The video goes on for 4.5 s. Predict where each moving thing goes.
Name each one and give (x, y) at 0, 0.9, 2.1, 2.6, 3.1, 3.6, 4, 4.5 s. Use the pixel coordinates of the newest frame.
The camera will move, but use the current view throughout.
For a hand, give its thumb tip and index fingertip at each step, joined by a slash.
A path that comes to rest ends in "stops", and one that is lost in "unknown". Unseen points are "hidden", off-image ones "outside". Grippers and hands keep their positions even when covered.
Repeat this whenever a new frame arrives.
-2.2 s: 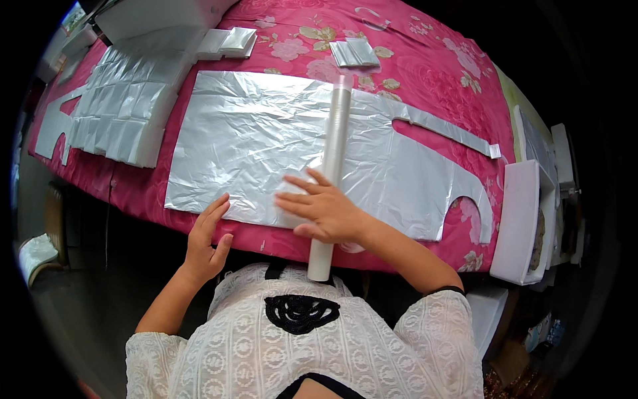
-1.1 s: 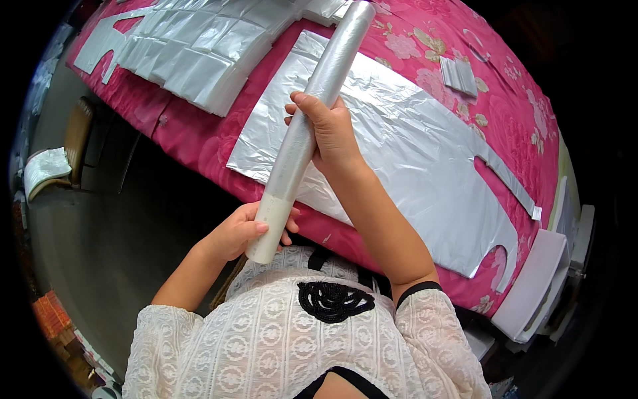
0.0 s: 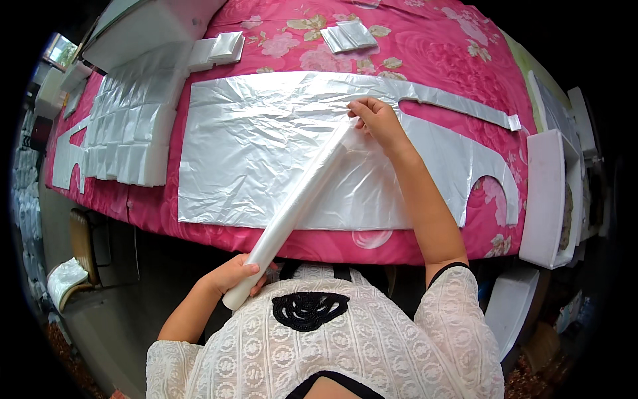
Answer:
cream plastic pipe: (294, 209) (310, 248) (409, 122) (316, 132) (311, 93) stops
white plastic apron: (311, 185) (358, 148) (328, 153) (326, 165) (325, 166) (324, 178) (326, 166) (331, 149)
left hand: (258, 267)/(275, 270) (236, 276)/(245, 255) (325, 262)/(335, 212) (332, 264)/(338, 222) (316, 251)/(321, 238) (302, 222)/(318, 189) (312, 189)/(314, 163) (331, 196)/(327, 156)
right hand: (349, 106)/(350, 108) (407, 91)/(406, 96) (408, 141)/(408, 115) (336, 137)/(315, 120) (343, 196)/(321, 184) (339, 202)/(327, 186) (345, 179)/(342, 177) (341, 167)/(344, 169)

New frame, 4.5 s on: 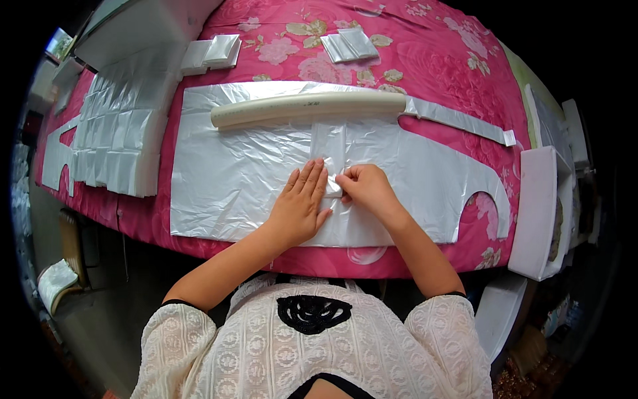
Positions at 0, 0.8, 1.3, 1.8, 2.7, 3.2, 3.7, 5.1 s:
cream plastic pipe: (310, 106) (310, 106) (310, 106) (310, 106) (310, 106) (310, 106) (316, 118) (311, 130)
white plastic apron: (329, 165) (325, 188) (326, 165) (333, 165) (260, 265) (359, 47) (363, 44) hidden
small stack of folded plastic aprons: (349, 46) (349, 46) (349, 46) (349, 46) (349, 46) (349, 46) (349, 46) (366, 56)
left hand: (326, 210)/(323, 169) (312, 224)/(321, 193) (309, 174)/(289, 139) (350, 201)/(329, 142) (254, 265)/(253, 260) (261, 242)/(259, 220) (294, 238)/(297, 216) (365, 66)/(349, 37)
right hand: (337, 181)/(339, 182) (341, 206)/(329, 198) (337, 168)/(338, 179) (338, 169)/(345, 178) (264, 258)/(260, 246) (375, 50)/(385, 50) (374, 159)/(378, 131) (365, 68)/(384, 39)

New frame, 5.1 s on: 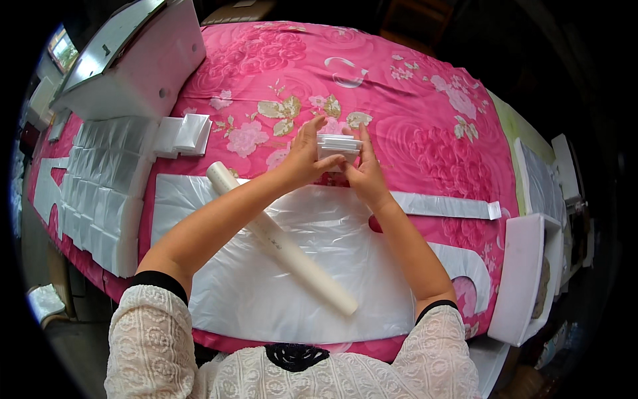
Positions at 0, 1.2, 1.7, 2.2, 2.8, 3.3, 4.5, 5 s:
cream plastic pipe: (278, 244) (278, 244) (278, 244) (286, 254) (335, 264) (351, 267) (371, 267) (371, 267)
white plastic apron: (314, 244) (314, 244) (314, 244) (314, 244) (314, 244) (321, 239) (302, 236) (304, 235)
small stack of folded plastic aprons: (338, 148) (223, 135) (217, 136) stops
right hand: (339, 158)/(362, 120) (238, 147)/(249, 136) (263, 183)/(276, 159) (313, 317)/(316, 295) (469, 263)/(474, 251) (473, 270)/(477, 270) (475, 275)/(477, 271) (473, 277)/(475, 273)

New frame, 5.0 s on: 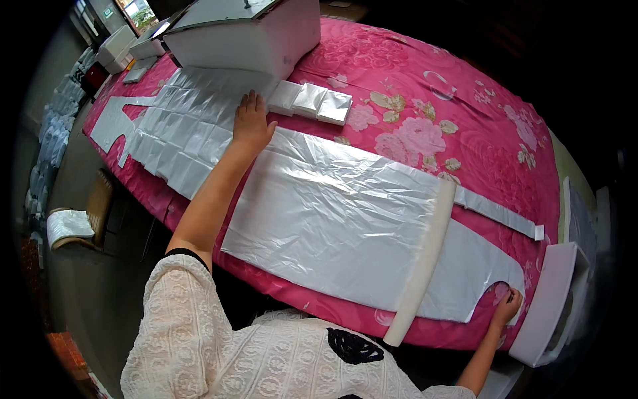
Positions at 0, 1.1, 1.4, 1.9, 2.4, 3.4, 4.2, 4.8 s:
cream plastic pipe: (426, 262) (414, 251) (415, 261) (413, 264) (420, 266) (426, 266) (327, 250) (335, 247)
white plastic apron: (369, 224) (382, 227) (391, 230) (391, 230) (391, 230) (389, 227) (336, 211) (338, 211)
left hand: (271, 123)/(259, 96) (266, 194)/(267, 194) (362, 247)/(380, 232) (404, 268)/(415, 240) (405, 271)/(416, 243) (299, 298)/(310, 277) (274, 279)/(276, 259) (325, 235)/(323, 206)
right hand: (510, 294)/(512, 290) (391, 325)/(401, 325) (391, 332)/(401, 334) (425, 247)/(424, 261) (536, 215)/(536, 205) (430, 288)/(437, 260) (315, 288)/(312, 251) (327, 316)/(314, 306)

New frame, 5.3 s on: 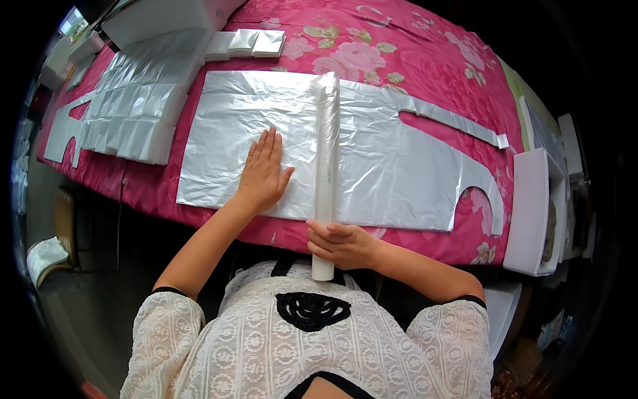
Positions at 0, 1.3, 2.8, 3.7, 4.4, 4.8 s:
cream plastic pipe: (326, 178) (315, 174) (272, 152) (286, 194) (274, 222) (244, 251)
white plastic apron: (327, 150) (320, 144) (291, 127) (301, 169) (293, 198) (382, 155)
left hand: (289, 168)/(278, 134) (253, 187)/(238, 148) (251, 254)/(257, 245) (258, 230)/(266, 240) (257, 269)/(259, 255) (222, 288)/(230, 274)
right hand: (324, 251)/(313, 240) (301, 200)/(286, 169) (276, 79)/(281, 81) (330, 117)/(336, 114) (338, 142)/(341, 148) (435, 118)/(433, 121)

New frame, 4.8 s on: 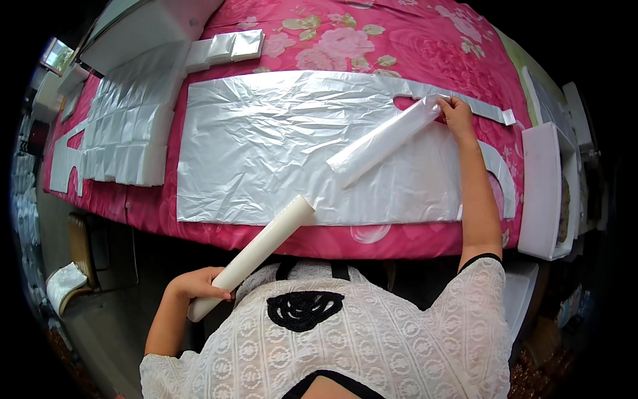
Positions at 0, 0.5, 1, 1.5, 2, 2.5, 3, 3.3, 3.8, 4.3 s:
cream plastic pipe: (251, 257) (316, 173) (315, 169) (426, 123) (324, 158) (303, 105) stops
white plastic apron: (385, 141) (341, 147) (333, 143) (332, 155) (328, 170) (330, 169) (329, 179) (331, 182) (331, 180) (335, 153)
left hand: (232, 297)/(240, 282) (307, 203)/(318, 168) (335, 253)/(335, 202) (333, 255)/(340, 204) (337, 264)/(348, 225) (322, 264)/(339, 234) (314, 259)/(319, 249) (318, 245)/(327, 218) (316, 207)/(325, 181) (339, 207)/(335, 162)
right hand: (434, 99)/(433, 101) (368, 95)/(369, 98) (355, 123)/(358, 103) (431, 153)/(436, 128) (361, 151)/(339, 137) (345, 140)/(327, 121) (352, 214)/(330, 196) (343, 205)/(331, 190) (349, 191)/(342, 184) (343, 164)/(348, 174)

